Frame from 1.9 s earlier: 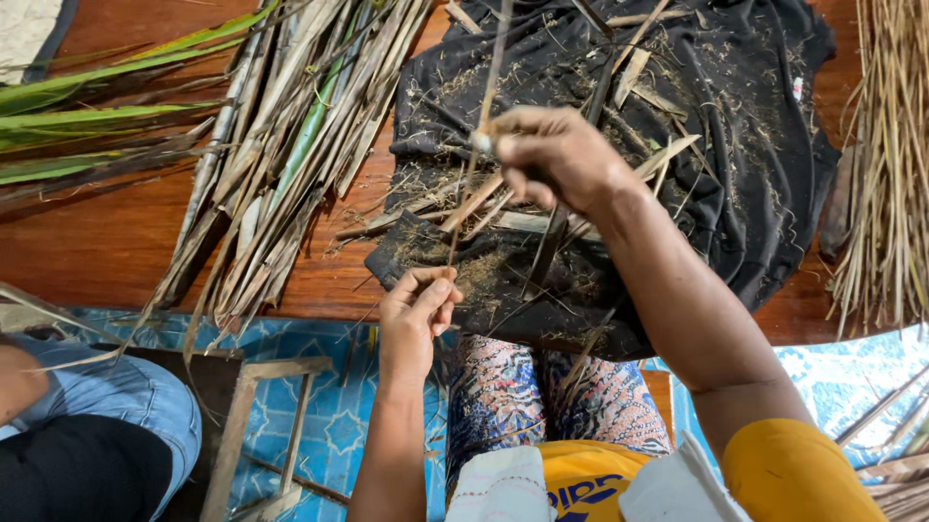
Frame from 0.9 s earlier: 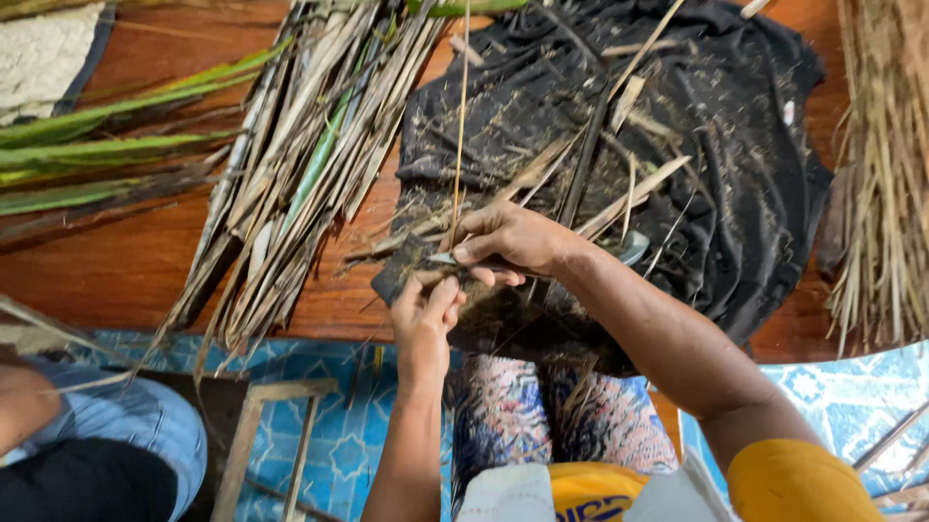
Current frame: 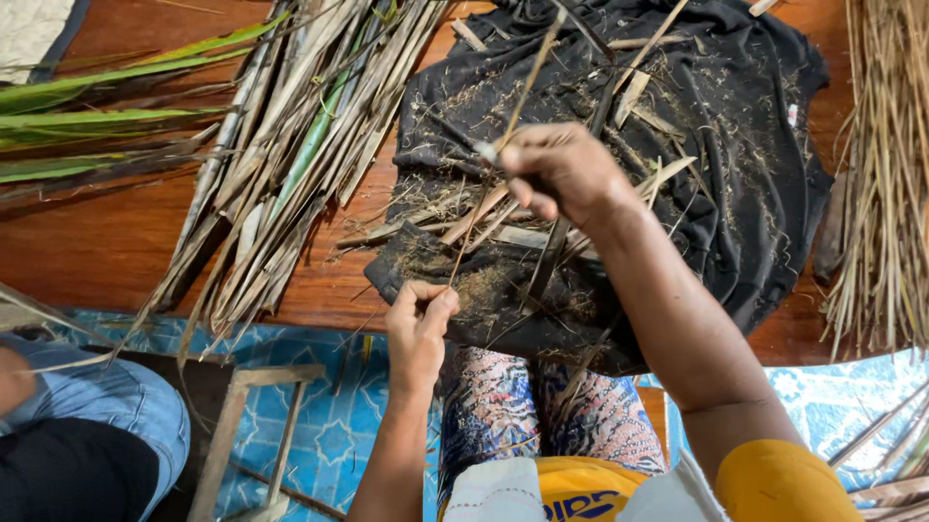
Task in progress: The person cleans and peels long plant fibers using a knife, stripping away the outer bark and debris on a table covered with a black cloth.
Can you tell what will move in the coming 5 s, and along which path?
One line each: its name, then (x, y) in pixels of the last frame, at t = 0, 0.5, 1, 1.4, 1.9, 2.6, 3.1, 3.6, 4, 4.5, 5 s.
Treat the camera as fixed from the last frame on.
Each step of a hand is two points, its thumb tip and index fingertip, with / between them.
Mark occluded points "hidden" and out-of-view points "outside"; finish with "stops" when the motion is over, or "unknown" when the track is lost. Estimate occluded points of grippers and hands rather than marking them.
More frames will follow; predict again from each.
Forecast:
knife with black handle: (523, 167) (513, 223) (565, 150) (510, 248) (526, 208) (558, 243) (561, 244) (561, 244) (561, 244) (561, 244) (548, 239)
thin palm midrib stick: (501, 148) (479, 138) (505, 181) (477, 135) (386, 169) (693, 206) (852, 235) outside outside hidden hidden
left hand: (451, 293)/(447, 293) (450, 278)/(453, 278) (425, 292)/(427, 290) (445, 276)/(450, 276) (396, 294)/(401, 282) (531, 315)/(536, 313) (479, 309)/(477, 302) (384, 276)/(384, 270) (385, 294)/(382, 290) (619, 358)/(594, 333) (592, 329)/(577, 332)
right hand: (506, 156)/(500, 163) (465, 209)/(454, 217) (539, 128)/(516, 120) (467, 243)/(439, 245) (480, 180)/(466, 171) (591, 290)/(581, 263) outside outside outside (730, 254)/(738, 225) (578, 247)/(570, 228)

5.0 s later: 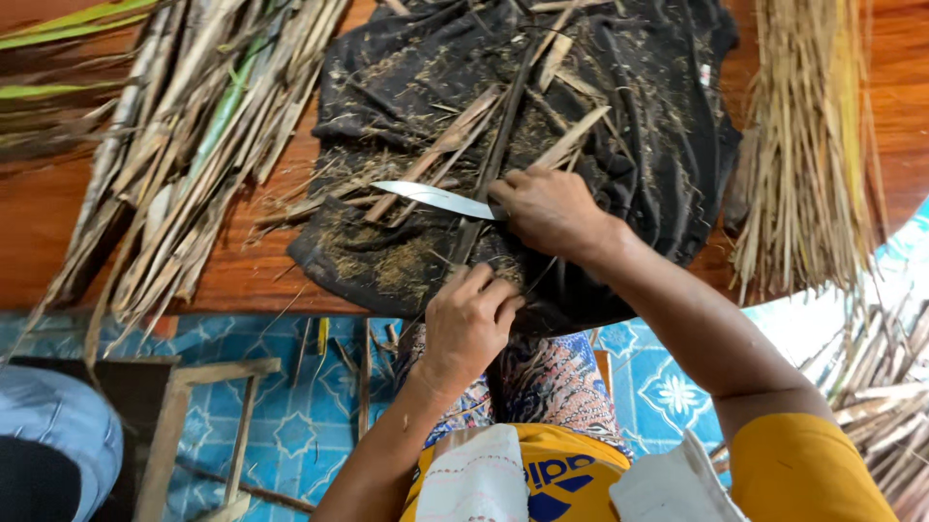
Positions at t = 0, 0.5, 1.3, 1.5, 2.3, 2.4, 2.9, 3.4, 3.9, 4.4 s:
knife with black handle: (479, 209) (484, 164) (530, 23) (464, 69) (456, 134) (455, 132) (453, 138) (464, 126) (481, 119) (502, 104)
broad dried palm leaf: hidden hidden hidden hidden hidden (202, 85) (202, 79) (187, 97) (183, 143) (206, 189)
left hand: (524, 296)/(509, 299) (485, 219)/(478, 224) (427, 166)/(382, 151) (396, 179)/(378, 166) (284, 148)/(276, 146) (284, 142)/(275, 141) (220, 148)/(212, 146) (120, 178)/(129, 188) (109, 335)/(50, 312) (66, 481)/(21, 466)
right hand: (510, 215)/(500, 197) (501, 154)/(488, 150) (529, 48)/(533, 41) (495, 97)/(492, 103) (465, 136)/(462, 151) (465, 138)/(462, 151) (460, 142)/(453, 150) (467, 135)/(450, 135) (484, 121)/(467, 113) (508, 97)/(487, 95)

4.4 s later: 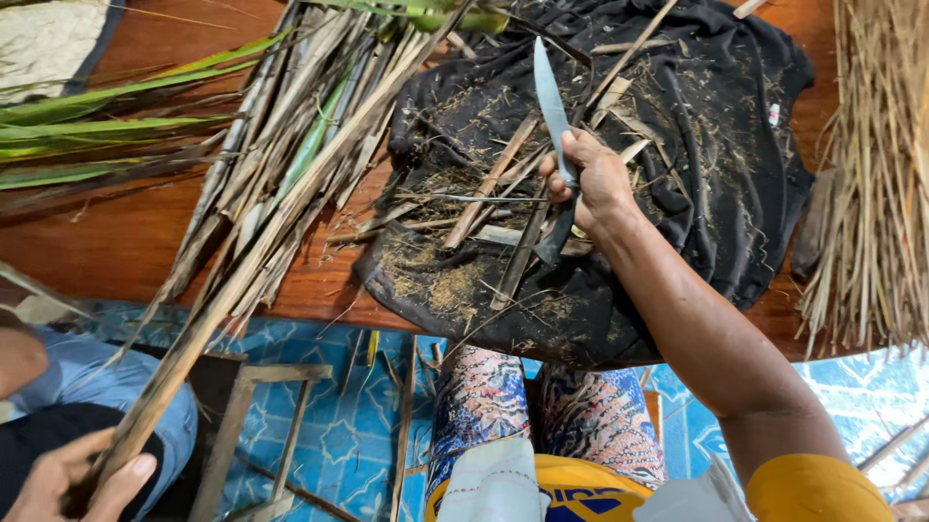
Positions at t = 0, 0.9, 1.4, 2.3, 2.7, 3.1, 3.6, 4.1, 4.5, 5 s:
knife with black handle: (560, 142) (550, 152) (557, 148) (565, 139) (527, 226) (534, 192) (524, 227) (527, 212) (523, 216) (528, 237)
broad dried palm leaf: (290, 210) (356, 182) (474, 164) (480, 142) (482, 128) (563, 129) (551, 119) (548, 119) (544, 125) (556, 135)
left hand: (157, 455)/(125, 437) (292, 339)/(288, 338) (381, 320)/(395, 340) (470, 239)/(477, 240) (468, 216)/(471, 217) (500, 229)/(499, 223) (491, 220)/(499, 229) (489, 203)/(497, 208) (498, 208)/(508, 216) (481, 225)/(507, 230)
right hand: (566, 135)/(546, 132) (556, 142)/(540, 152) (571, 129)/(546, 146) (575, 158)/(558, 126) (522, 228)/(500, 216) (534, 192)/(519, 183) (513, 224)/(495, 208) (525, 210)/(501, 183) (520, 216)/(496, 189) (530, 241)/(493, 211)

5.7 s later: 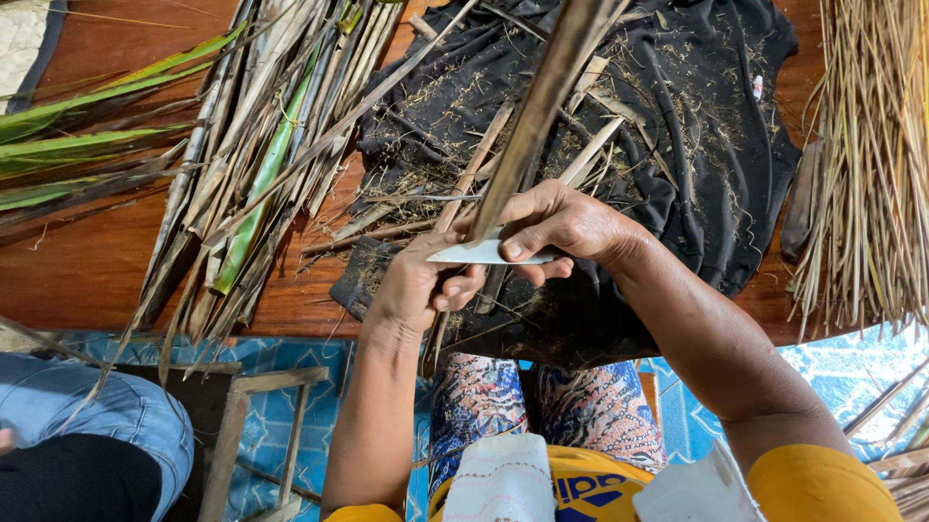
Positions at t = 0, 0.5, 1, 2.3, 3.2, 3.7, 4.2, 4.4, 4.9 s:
knife with black handle: (508, 252) (516, 258) (512, 253) (503, 224) (509, 214) (568, 130) (502, 199) (514, 193) (687, 52)
broad dried palm leaf: (534, 123) (536, 129) (523, 118) (489, 110) (490, 101) (534, 115) (484, 131) (497, 123) (413, 169)
left hand: (469, 241)/(485, 259) (472, 243)/(468, 278) (462, 253)/(474, 276) (446, 224)/(456, 237) (442, 226)/(462, 219) (414, 256)/(439, 248) (463, 237)/(432, 201) (447, 245)/(446, 209) (291, 306)/(291, 276)
right hand: (507, 257)/(466, 232) (509, 261)/(504, 263) (511, 260)/(475, 239) (488, 225)/(463, 207) (485, 211)/(472, 202) (556, 134)/(553, 104) (482, 203)/(469, 182) (494, 193)/(485, 164) (688, 64)/(690, 33)

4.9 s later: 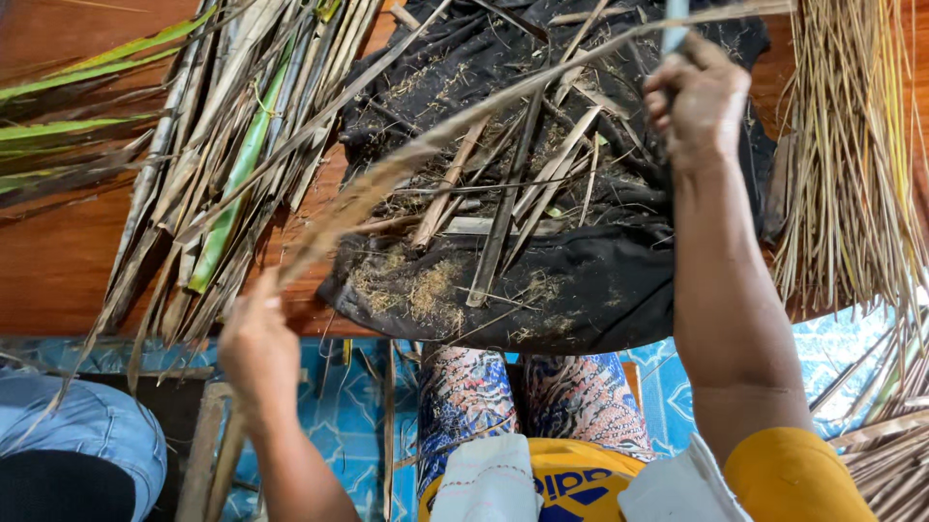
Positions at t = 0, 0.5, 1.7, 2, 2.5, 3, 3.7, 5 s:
knife with black handle: (674, 46) (673, 36) (539, 143) (540, 144) (547, 143) (589, 94) (524, 196) (505, 217)
broad dried palm leaf: (399, 162) (348, 125) (499, 154) (500, 159) (503, 160) (510, 153) (449, 120) (475, 137)
left hand: (274, 305)/(273, 274) (344, 220)/(317, 179) (456, 216)/(445, 202) (438, 225)/(450, 212) (460, 212)/(464, 201) (428, 260)/(409, 245) (420, 229)/(449, 221) (450, 242)/(462, 265)
right hand: (675, 58)/(676, 28) (664, 63)/(677, 11) (532, 138)/(532, 138) (536, 137)/(535, 138) (520, 147)/(534, 153) (573, 98)/(580, 103) (490, 194)/(511, 215) (484, 217)/(452, 205)

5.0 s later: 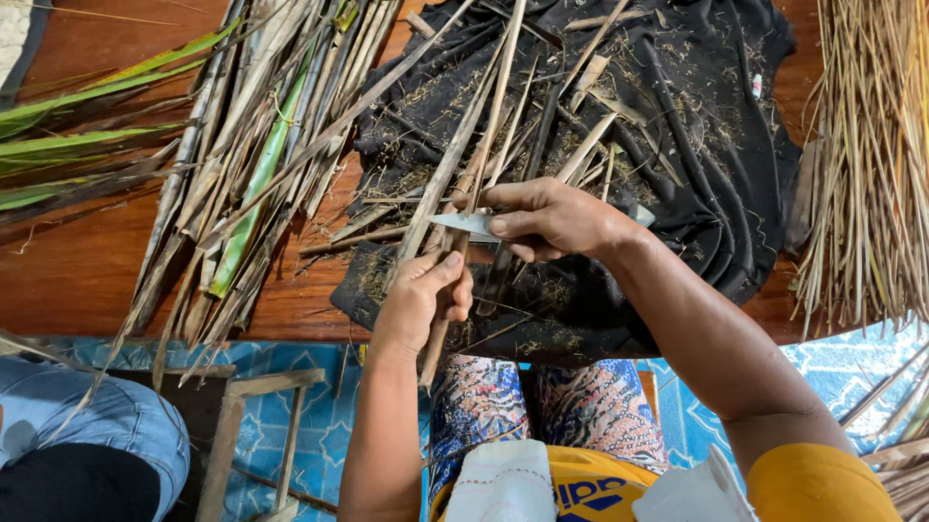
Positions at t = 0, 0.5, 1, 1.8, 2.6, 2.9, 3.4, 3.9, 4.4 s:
knife with black handle: (515, 226) (537, 163) (535, 155) (582, 105) (676, 71) (608, 93) (612, 84) (586, 131) (594, 106)
broad dried palm leaf: (486, 145) (520, 156) (491, 173) (510, 167) (298, 174) (419, 120) (499, 109) (524, 97) (542, 114)
left hand: (461, 250)/(472, 273) (471, 270)/(500, 271) (390, 276)/(353, 233) (412, 273)/(421, 260) (289, 276)/(281, 247) (427, 158)/(400, 126) (460, 139)/(458, 122) (480, 134)/(466, 140) (523, 145)/(510, 132)
right hand: (494, 225)/(462, 213) (537, 161)/(524, 165) (527, 154)/(517, 147) (586, 108)/(572, 88) (684, 71)/(690, 32) (606, 92)/(608, 58) (590, 76)/(579, 53) (549, 133)/(547, 114) (577, 111)/(583, 74)

